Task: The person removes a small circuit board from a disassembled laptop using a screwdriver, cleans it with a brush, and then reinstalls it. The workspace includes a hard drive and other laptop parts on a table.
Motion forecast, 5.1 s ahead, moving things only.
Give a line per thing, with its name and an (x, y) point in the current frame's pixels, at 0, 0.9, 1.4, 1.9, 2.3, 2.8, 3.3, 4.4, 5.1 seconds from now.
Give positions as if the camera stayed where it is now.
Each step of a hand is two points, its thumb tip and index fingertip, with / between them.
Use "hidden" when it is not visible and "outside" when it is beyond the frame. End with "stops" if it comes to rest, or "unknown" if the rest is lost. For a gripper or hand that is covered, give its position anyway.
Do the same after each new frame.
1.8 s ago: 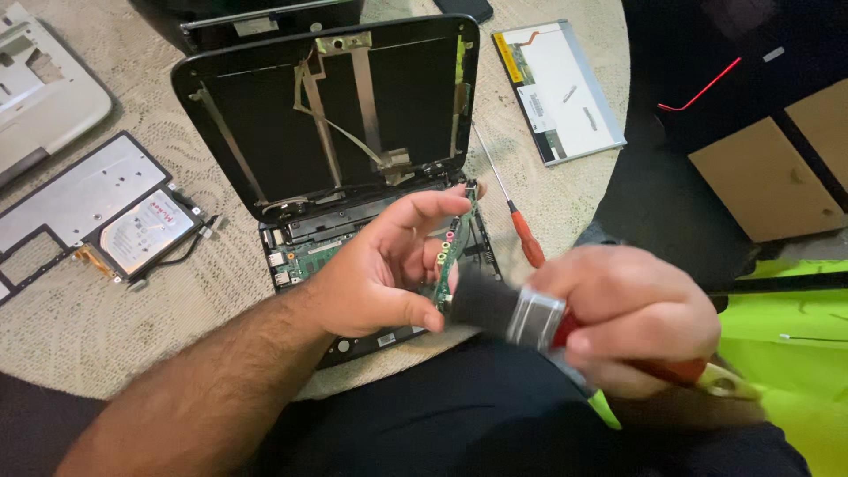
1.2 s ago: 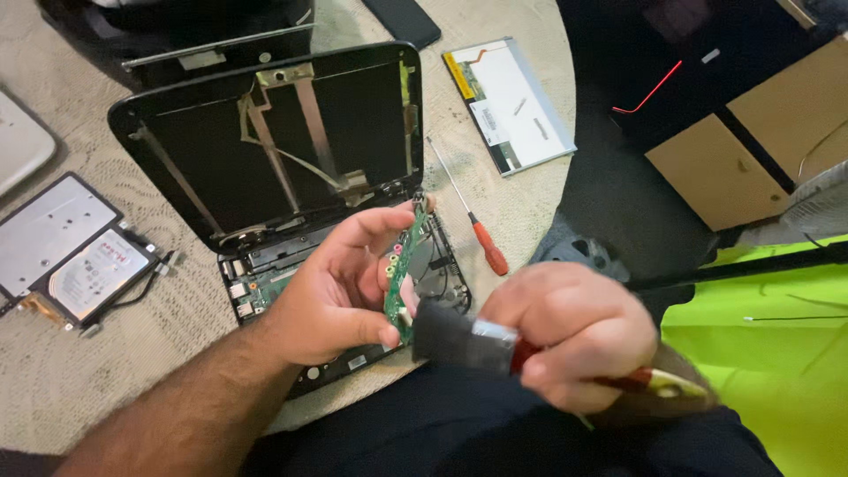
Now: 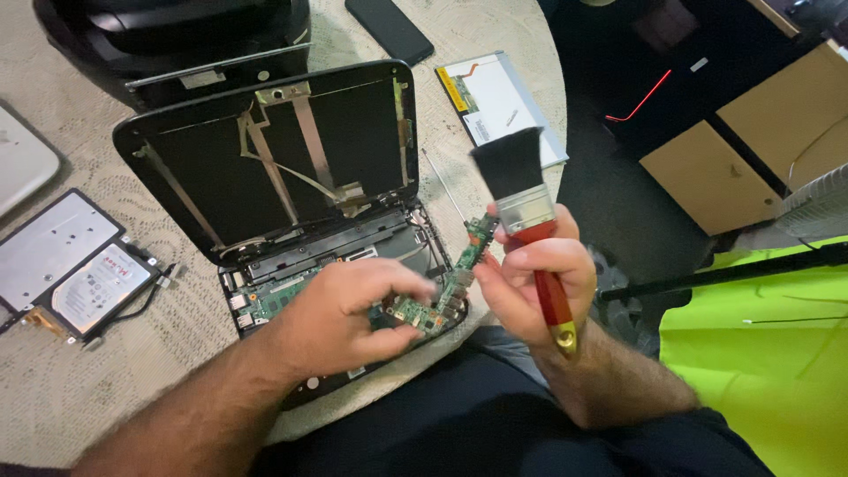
small green circuit board: (454, 281) (436, 268) (424, 296) (434, 282) (414, 280) (400, 257) (408, 245) (425, 256) (480, 244)
red-handled paintbrush: (534, 241) (496, 322) (533, 304) (545, 332) (543, 291) (608, 193) (494, 176) (481, 189) (481, 189)
left hand: (419, 331)/(431, 299) (403, 295)/(427, 264) (405, 308)/(427, 289) (400, 298)/(429, 266) (389, 296)/(402, 273) (387, 291)/(385, 261) (409, 304)/(401, 273) (415, 310)/(410, 289) (225, 315)/(198, 276)
right hand: (480, 269)/(514, 260) (485, 345)/(468, 315) (509, 321)/(497, 303) (524, 351)/(512, 337) (522, 302)/(519, 281) (568, 196)/(586, 190) (496, 203)/(492, 198) (427, 318)/(422, 261) (461, 294)/(476, 267)

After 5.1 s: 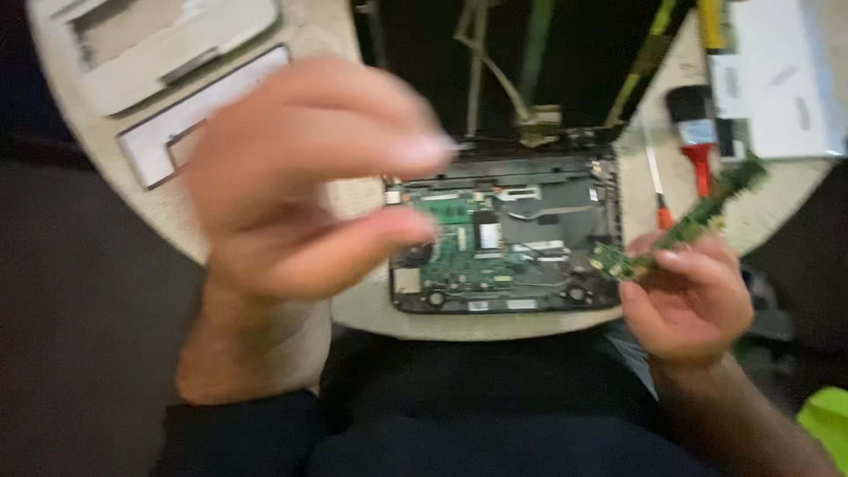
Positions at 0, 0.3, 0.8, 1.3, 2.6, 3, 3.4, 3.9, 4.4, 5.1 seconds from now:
small green circuit board: (682, 228) (647, 242) (637, 238) (634, 244) (590, 325) (579, 325) (577, 327) (571, 327) (573, 337) (590, 338)
left hand: (436, 211)/(432, 156) (271, 169)/(274, 161) (270, 208)/(277, 202) (327, 147)/(327, 159) (576, 269)/(578, 264) (579, 270)/(574, 267) (589, 270)/(581, 267) (585, 273)/(580, 267) (576, 283)/(573, 276) (576, 274)/(563, 272)
right hand: (625, 277)/(663, 254) (595, 281)/(622, 265) (591, 279)/(615, 263) (592, 287)/(613, 271) (599, 302)/(606, 293) (599, 301)/(603, 295) (596, 305)/(601, 304) (595, 311)/(600, 310) (593, 311)/(601, 312) (582, 300)/(592, 283)

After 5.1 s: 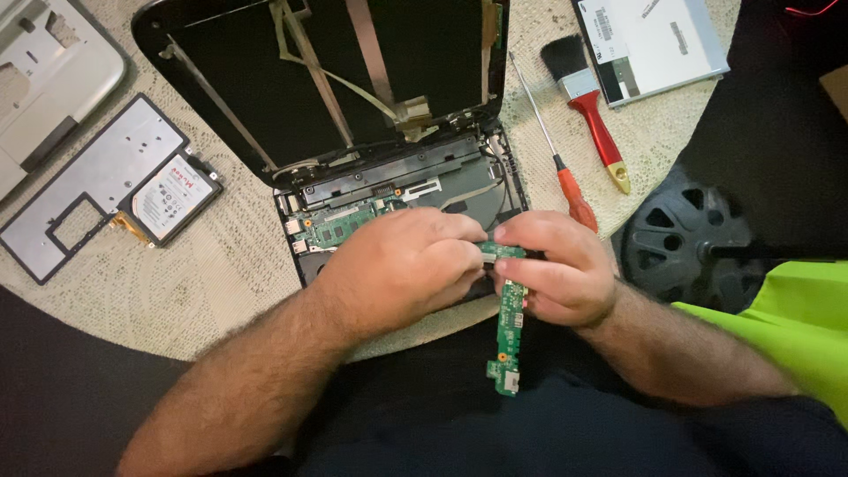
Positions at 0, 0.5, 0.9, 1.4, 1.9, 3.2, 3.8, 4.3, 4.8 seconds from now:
small green circuit board: (509, 321) (514, 323) (511, 326) (517, 318) (502, 331) (498, 332) (504, 332) (510, 320) (510, 248)
left hand: (480, 262)/(467, 263) (467, 260)/(480, 253) (467, 275)/(473, 273) (463, 266)/(455, 275) (481, 276)/(478, 273) (470, 273)/(462, 269) (475, 270)/(464, 271) (470, 291)/(481, 266) (465, 274)/(481, 261)
right hand: (499, 282)/(502, 264) (506, 290)/(500, 271) (501, 287)/(496, 275) (493, 284)/(494, 267) (500, 300)/(511, 285) (495, 293)/(508, 288) (507, 299)/(511, 285) (497, 287)/(512, 277) (492, 277)/(519, 270)

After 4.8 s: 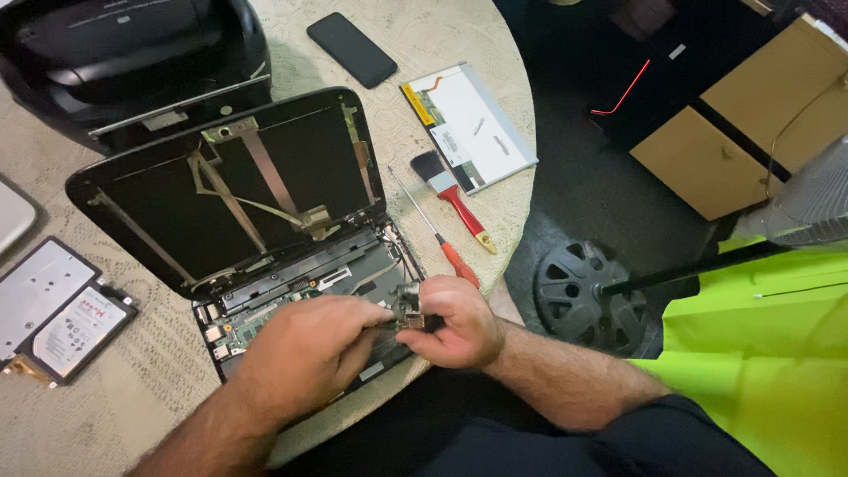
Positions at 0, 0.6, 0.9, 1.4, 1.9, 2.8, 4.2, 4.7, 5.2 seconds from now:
small green circuit board: (408, 307) (396, 273) (394, 275) (405, 265) (375, 257) (381, 276) (397, 264) stops
left hand: (375, 337)/(386, 323) (361, 332)/(377, 310) (377, 351)/(379, 314) (371, 313)/(374, 307) (359, 319)/(362, 289) (373, 336)/(370, 317) (402, 307)/(384, 313) (401, 317)/(390, 311) (400, 319)/(398, 310)
right hand: (398, 334)/(420, 325) (396, 340)/(402, 311) (392, 333)/(395, 312) (395, 323)/(400, 302) (437, 312)/(444, 285) (446, 280)/(441, 276) (420, 295)/(423, 291) (413, 294)/(418, 290) (413, 290)/(418, 288)

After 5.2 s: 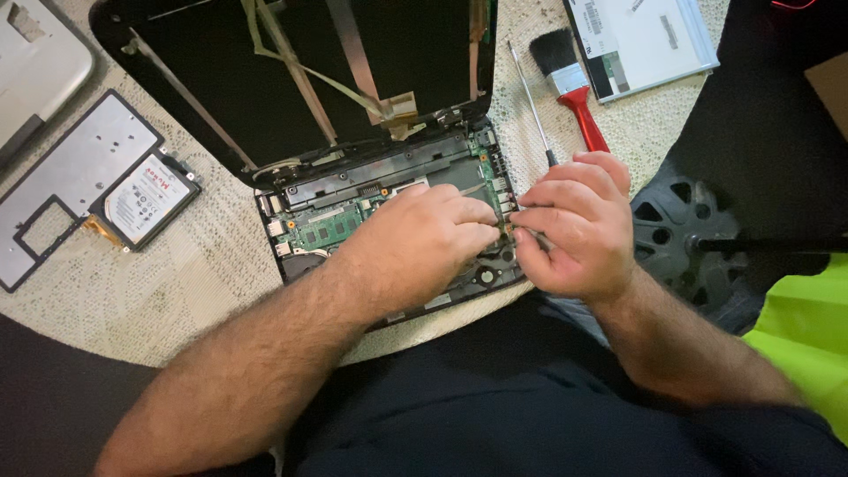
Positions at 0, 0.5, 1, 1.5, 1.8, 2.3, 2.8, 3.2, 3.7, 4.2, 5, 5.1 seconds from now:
small green circuit board: (497, 193) (492, 195) (483, 191) (482, 190) (481, 187) (478, 186) (478, 186) (481, 183) (491, 181) stops
left hand: (482, 254)/(482, 244) (455, 257)/(454, 235) (433, 237)/(435, 241) (441, 219)/(445, 225) (444, 258)/(443, 248) (448, 267)/(444, 252) (452, 264)/(450, 249) (454, 261)/(458, 249) (446, 256)/(442, 237) (431, 244)/(442, 254) (445, 246)/(454, 237) (449, 250)/(445, 247)
right hand: (508, 225)/(514, 222) (485, 246)/(494, 227) (483, 242)/(493, 225) (482, 243)/(491, 221) (481, 239)/(491, 217) (480, 255)/(497, 257) (476, 255)/(491, 255) (486, 261)/(476, 253) (495, 254)/(498, 252) (490, 253)/(497, 249) (480, 241)/(496, 248) (483, 238)/(497, 248)

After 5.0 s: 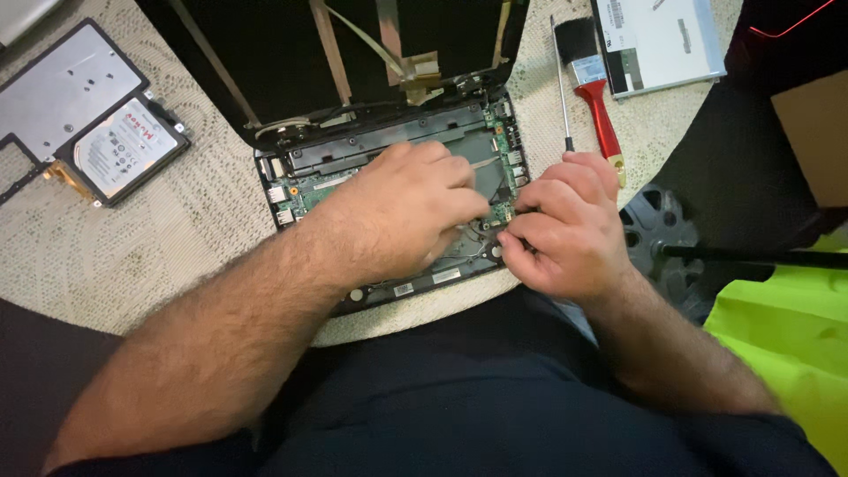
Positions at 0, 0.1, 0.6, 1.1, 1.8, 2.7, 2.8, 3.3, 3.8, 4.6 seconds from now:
orange-handled screwdriver: (570, 144) (570, 144) (570, 144) (570, 144) (570, 144) (570, 144) (570, 144) (570, 144) (570, 144) (626, 154)
left hand: (456, 228)/(466, 219) (460, 232)/(455, 229) (462, 247)/(454, 235) (458, 227)/(450, 230) (457, 224)/(451, 224) (440, 237)/(465, 242) (445, 241)/(463, 242) (444, 233)/(456, 245) (448, 234)/(459, 240) (456, 233)/(453, 224)
right hand: (497, 224)/(511, 233) (500, 222)/(513, 233) (507, 222)/(493, 218) (509, 225)/(494, 203) (505, 225)/(496, 214) (495, 233)/(500, 229) (496, 231)/(505, 233) (500, 223)/(496, 221) (598, 183)/(599, 175) (640, 175)/(671, 185)

